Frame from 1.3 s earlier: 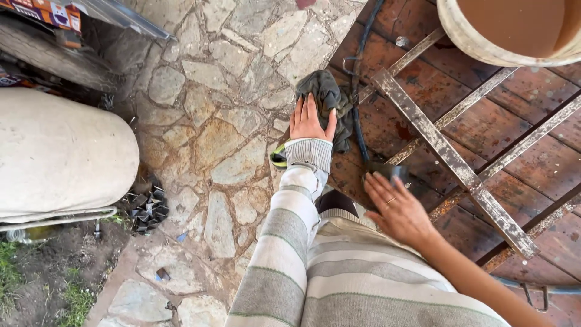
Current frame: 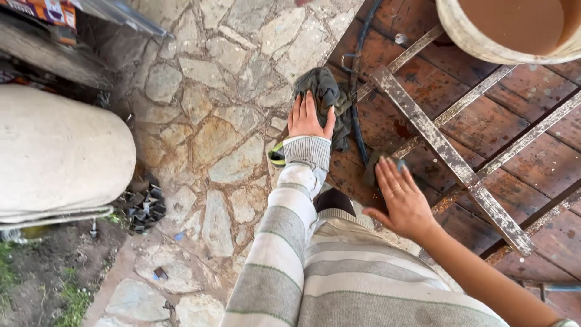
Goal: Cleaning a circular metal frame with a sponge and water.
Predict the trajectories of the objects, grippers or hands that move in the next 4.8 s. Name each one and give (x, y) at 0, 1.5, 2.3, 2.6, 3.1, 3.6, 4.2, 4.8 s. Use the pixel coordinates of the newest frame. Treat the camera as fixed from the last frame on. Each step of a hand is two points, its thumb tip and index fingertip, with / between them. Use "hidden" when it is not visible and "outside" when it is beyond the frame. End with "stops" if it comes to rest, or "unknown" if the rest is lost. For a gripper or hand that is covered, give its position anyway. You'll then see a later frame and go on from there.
dark flat sanding sponge: (383, 173) (396, 161) outside (527, 0) outside (535, 71) (391, 158) (387, 160)
right hand: (359, 213)/(373, 166) (387, 177)/(393, 153) outside (512, 19)/(519, 18) outside (544, 75)/(534, 47) (362, 192)/(389, 153) (371, 197)/(391, 157)

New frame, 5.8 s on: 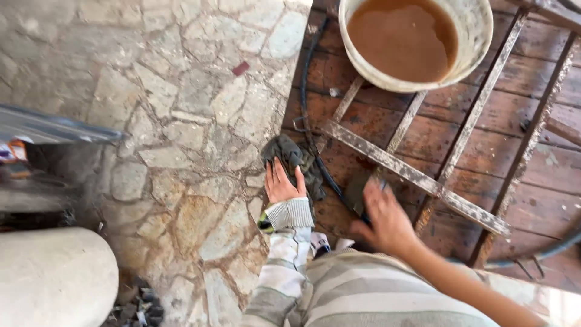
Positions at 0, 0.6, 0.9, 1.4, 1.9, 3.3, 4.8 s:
dark flat sanding sponge: (363, 191) (361, 193) (356, 206) (367, 188) stops
left hand: (298, 169)/(276, 159) (299, 169)/(276, 159) (298, 168)/(276, 158) (297, 168)/(276, 158) (300, 169)/(278, 159) (317, 174)/(278, 157) (312, 173)/(277, 157)
right hand: (350, 225)/(365, 188) (344, 233)/(354, 195) (349, 237)/(357, 196) (352, 231)/(362, 191) (359, 224)/(367, 188) (350, 227)/(361, 189) (358, 224)/(369, 185)

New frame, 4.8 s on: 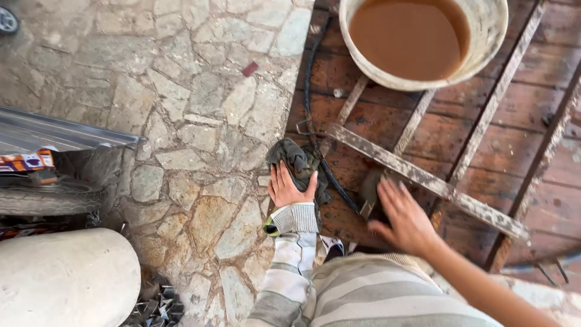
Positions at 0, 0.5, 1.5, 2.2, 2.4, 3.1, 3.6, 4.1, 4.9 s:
dark flat sanding sponge: (375, 189) (370, 202) (375, 186) (365, 210) (376, 186) (375, 202) (385, 194) (374, 217) (388, 187)
right hand: (367, 227)/(377, 187) (360, 244)/(371, 198) (359, 225)/(374, 180) (358, 247)/(362, 200) (362, 227)/(377, 184) (355, 237)/(371, 193) (370, 229)/(383, 187) (360, 251)/(364, 211) (364, 221)/(383, 178)

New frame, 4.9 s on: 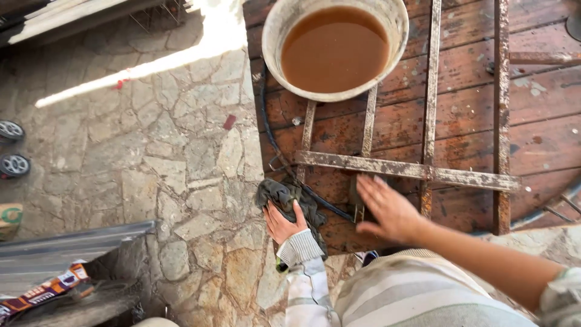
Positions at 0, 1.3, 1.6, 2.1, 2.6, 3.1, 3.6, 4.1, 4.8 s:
dark flat sanding sponge: (363, 192) (453, 174) (490, 172) (541, 174) (531, 175) (398, 99) (331, 50) (332, 39) (344, 48)
dark gray-green rag: (287, 204) (353, 181) (352, 185) (350, 225) (320, 228) (313, 217) (316, 213) (315, 217) (314, 218)
left hand: (298, 203)/(270, 201) (371, 192)/(351, 177) (363, 189)/(356, 177) (360, 232)/(348, 223) (315, 239)/(293, 223) (316, 222)/(302, 212) (321, 224)/(314, 213) stops
right hand: (355, 231)/(355, 185) (462, 166)/(445, 165) (499, 159)/(487, 157) (559, 165)/(537, 161) (562, 158)/(546, 153) (413, 81)/(404, 80) (337, 57)/(338, 43) (327, 27)/(334, 23) (348, 32)/(351, 52)

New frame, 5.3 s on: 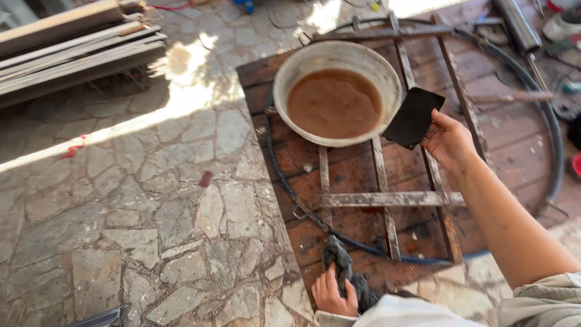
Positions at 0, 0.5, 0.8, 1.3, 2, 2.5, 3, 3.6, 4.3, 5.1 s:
dark flat sanding sponge: (413, 118) (441, 233) (436, 237) (447, 240) (460, 244) (454, 241) (458, 242) (457, 244) (449, 239) (450, 246)
left hand: (346, 280)/(334, 264) (345, 279)/(334, 263) (344, 278)/(332, 263) (339, 274)/(327, 262) (338, 274)/(328, 263) (336, 272)/(322, 267) (337, 273)/(322, 269) (338, 271)/(323, 266) (335, 269)/(320, 265) (337, 270)/(325, 269)
right hand: (433, 112)/(428, 113) (457, 254)/(450, 230) (424, 261)/(441, 225) (425, 273)/(446, 235) (449, 289)/(456, 241) (461, 297)/(453, 242) (467, 291)/(456, 240) (482, 289)/(458, 242) (459, 282)/(444, 231) (466, 281)/(447, 242)

